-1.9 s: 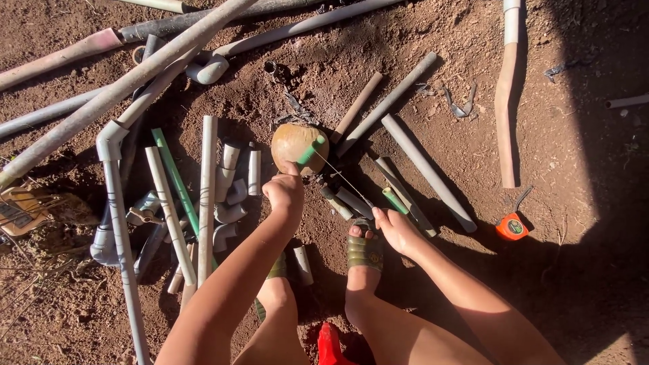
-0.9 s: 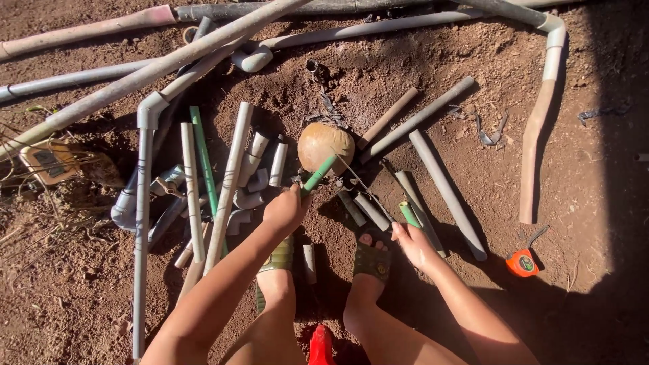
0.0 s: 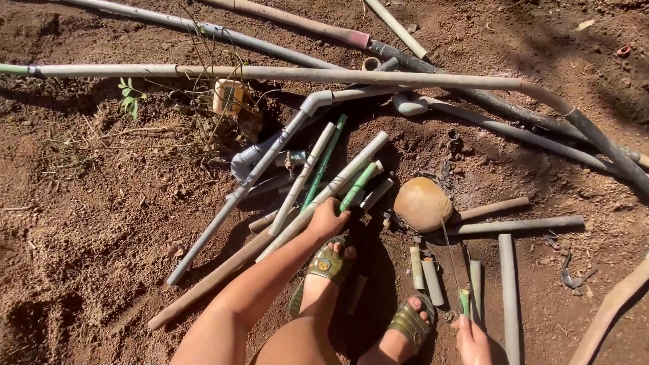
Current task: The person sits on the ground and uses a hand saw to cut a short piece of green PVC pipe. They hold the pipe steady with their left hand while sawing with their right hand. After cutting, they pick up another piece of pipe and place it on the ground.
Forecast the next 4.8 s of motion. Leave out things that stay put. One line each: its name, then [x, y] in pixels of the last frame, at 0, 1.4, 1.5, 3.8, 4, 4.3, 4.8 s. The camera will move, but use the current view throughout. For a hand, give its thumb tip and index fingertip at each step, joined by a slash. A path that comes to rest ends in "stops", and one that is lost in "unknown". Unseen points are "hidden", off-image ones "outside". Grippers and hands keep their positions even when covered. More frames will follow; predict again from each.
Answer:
short green PVC pipe: [357, 189] [356, 206] stops
hand saw blade with taped handle: [453, 269] [458, 278] [456, 275] [448, 295] stops
left hand: [348, 211]/[339, 210] [321, 241]/[306, 237] [321, 243]/[308, 235] unknown
right hand: [464, 318]/[450, 330] [473, 327]/[462, 335] [471, 327]/[462, 332] [512, 355]/[530, 355] [504, 351]/[515, 352] [509, 355]/[526, 356] [517, 360]/[540, 360]

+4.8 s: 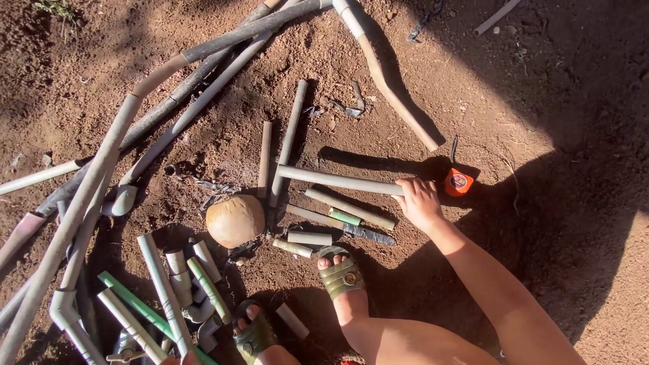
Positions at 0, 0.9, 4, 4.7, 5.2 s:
straight grey PVC pipe: [347, 184] [302, 281] [219, 265] [218, 264] [216, 260]
left hand: [192, 339]/[176, 338] [270, 349]/[250, 353] [222, 331]/[225, 348] [225, 329]/[225, 349] [220, 324]/[222, 342]
right hand: [397, 198]/[400, 182] [340, 226]/[334, 227] [371, 234]/[365, 226] [370, 229]/[367, 224] [369, 228]/[362, 222]

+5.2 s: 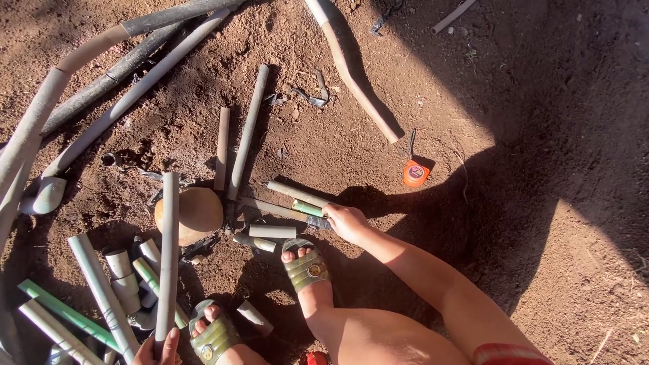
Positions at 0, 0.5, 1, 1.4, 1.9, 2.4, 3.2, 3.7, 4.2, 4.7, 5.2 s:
hand saw blade with taped handle: [292, 215] [292, 215] [292, 215] [297, 215] [293, 209] [286, 217] [273, 215] [277, 208] [281, 201] stops
straight grey PVC pipe: [168, 260] [169, 258] [169, 257] [171, 253] [175, 249] [176, 250] [135, 259] [163, 240] stops
thin white PVC pipe: [61, 335] [61, 335] [61, 335] [61, 335] [61, 335] [61, 335] [61, 335] [61, 335] [69, 354] [62, 348] [124, 274]
left hand: [175, 329]/[177, 348] [177, 326]/[179, 347] [179, 325]/[177, 341] [176, 326]/[173, 348] [179, 325]/[164, 353] [182, 329]/[166, 355] [148, 334]/[150, 356] [133, 364]/outside outside outside [134, 341]/[125, 340]
right hand: [333, 219]/[326, 213] [333, 220]/[326, 209] [333, 228]/[321, 212] [331, 233]/[334, 219] [336, 227]/[340, 225] [317, 227]/[314, 227] [321, 239]/[334, 247] unknown

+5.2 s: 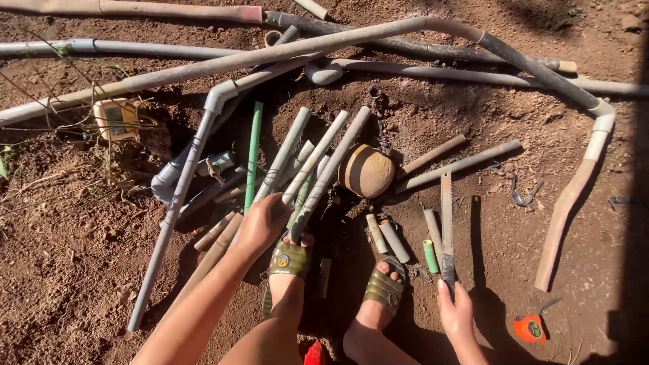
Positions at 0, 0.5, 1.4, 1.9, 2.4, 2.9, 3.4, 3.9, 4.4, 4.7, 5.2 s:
short green PVC pipe: [303, 196] [303, 196] [303, 196] [304, 191] [320, 182] [362, 178] [373, 171] [379, 166] [372, 169] [377, 168] [372, 171]
hand saw blade with taped handle: [447, 231] [442, 231] [430, 237] [431, 238] [431, 240] [401, 212] [402, 203] [404, 196] [400, 209] stops
left hand: [289, 209]/[282, 202] [278, 197]/[275, 190] [289, 216]/[280, 219] [295, 222]/[285, 219] [310, 220]/[305, 208] [340, 199]/[349, 180] [353, 194]/[354, 171] [361, 180]/[348, 171] [344, 186]/[341, 175] [367, 184]/[354, 175] [357, 190]/[345, 188]
right hand: [439, 283]/[437, 295] [438, 288]/[438, 300] [432, 294]/[432, 299] [432, 292]/[432, 298] [434, 287]/[433, 294] [420, 265]/[421, 266] [424, 255]/[429, 250] [423, 253]/[427, 256] [413, 260]/[417, 260] [415, 259]/[418, 261] [418, 258]/[423, 259]

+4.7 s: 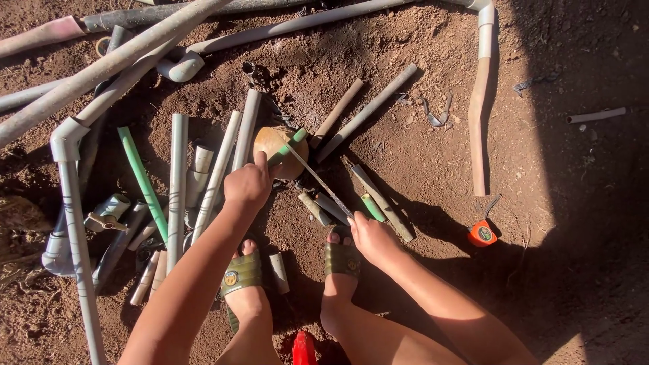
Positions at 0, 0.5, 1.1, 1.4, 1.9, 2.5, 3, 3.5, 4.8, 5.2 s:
hand saw blade with taped handle: [316, 178] [316, 180] [325, 185] [295, 159] [314, 174] [320, 180] [324, 184] [300, 162] [310, 174] [322, 182]
left hand: [277, 172]/[261, 169] [276, 179]/[264, 182] [276, 178]/[264, 181] [275, 180]/[263, 181] [276, 178]/[262, 179] [275, 180]/[262, 182] [275, 178]/[262, 181] [276, 178]/[264, 180] stops
right hand: [350, 226]/[356, 225] [351, 225]/[358, 223] [362, 232]/[367, 229] [336, 205]/[342, 204] [350, 213]/[355, 211] [361, 224]/[365, 221] [363, 228]/[367, 224] [345, 210]/[348, 208] [344, 217]/[348, 214] [364, 224]/[367, 219]

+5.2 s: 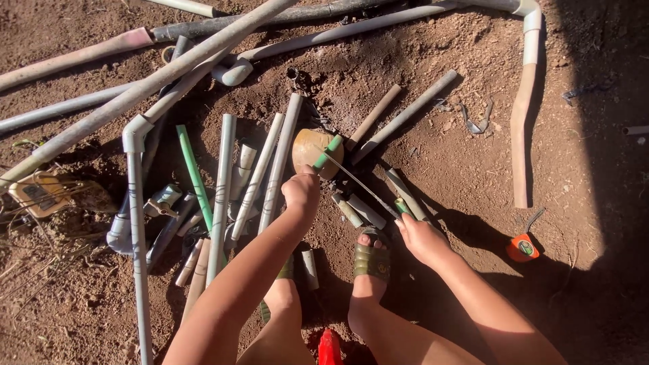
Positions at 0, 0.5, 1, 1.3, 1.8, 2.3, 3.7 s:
hand saw blade with taped handle: [358, 182] [367, 196] [357, 183] [358, 184] [366, 192] [362, 184] [363, 185]
left hand: [310, 179]/[305, 181] [300, 188]/[295, 169] [304, 185]/[305, 182] [305, 184]/[306, 183] [305, 182]/[305, 182] [307, 181]/[303, 180] [321, 183]/[308, 184]
right hand: [399, 226]/[401, 221] [403, 241]/[406, 234] [391, 223]/[393, 222] [388, 221]/[393, 220] [404, 233]/[407, 232] [398, 222]/[399, 215] [398, 221]/[400, 216]

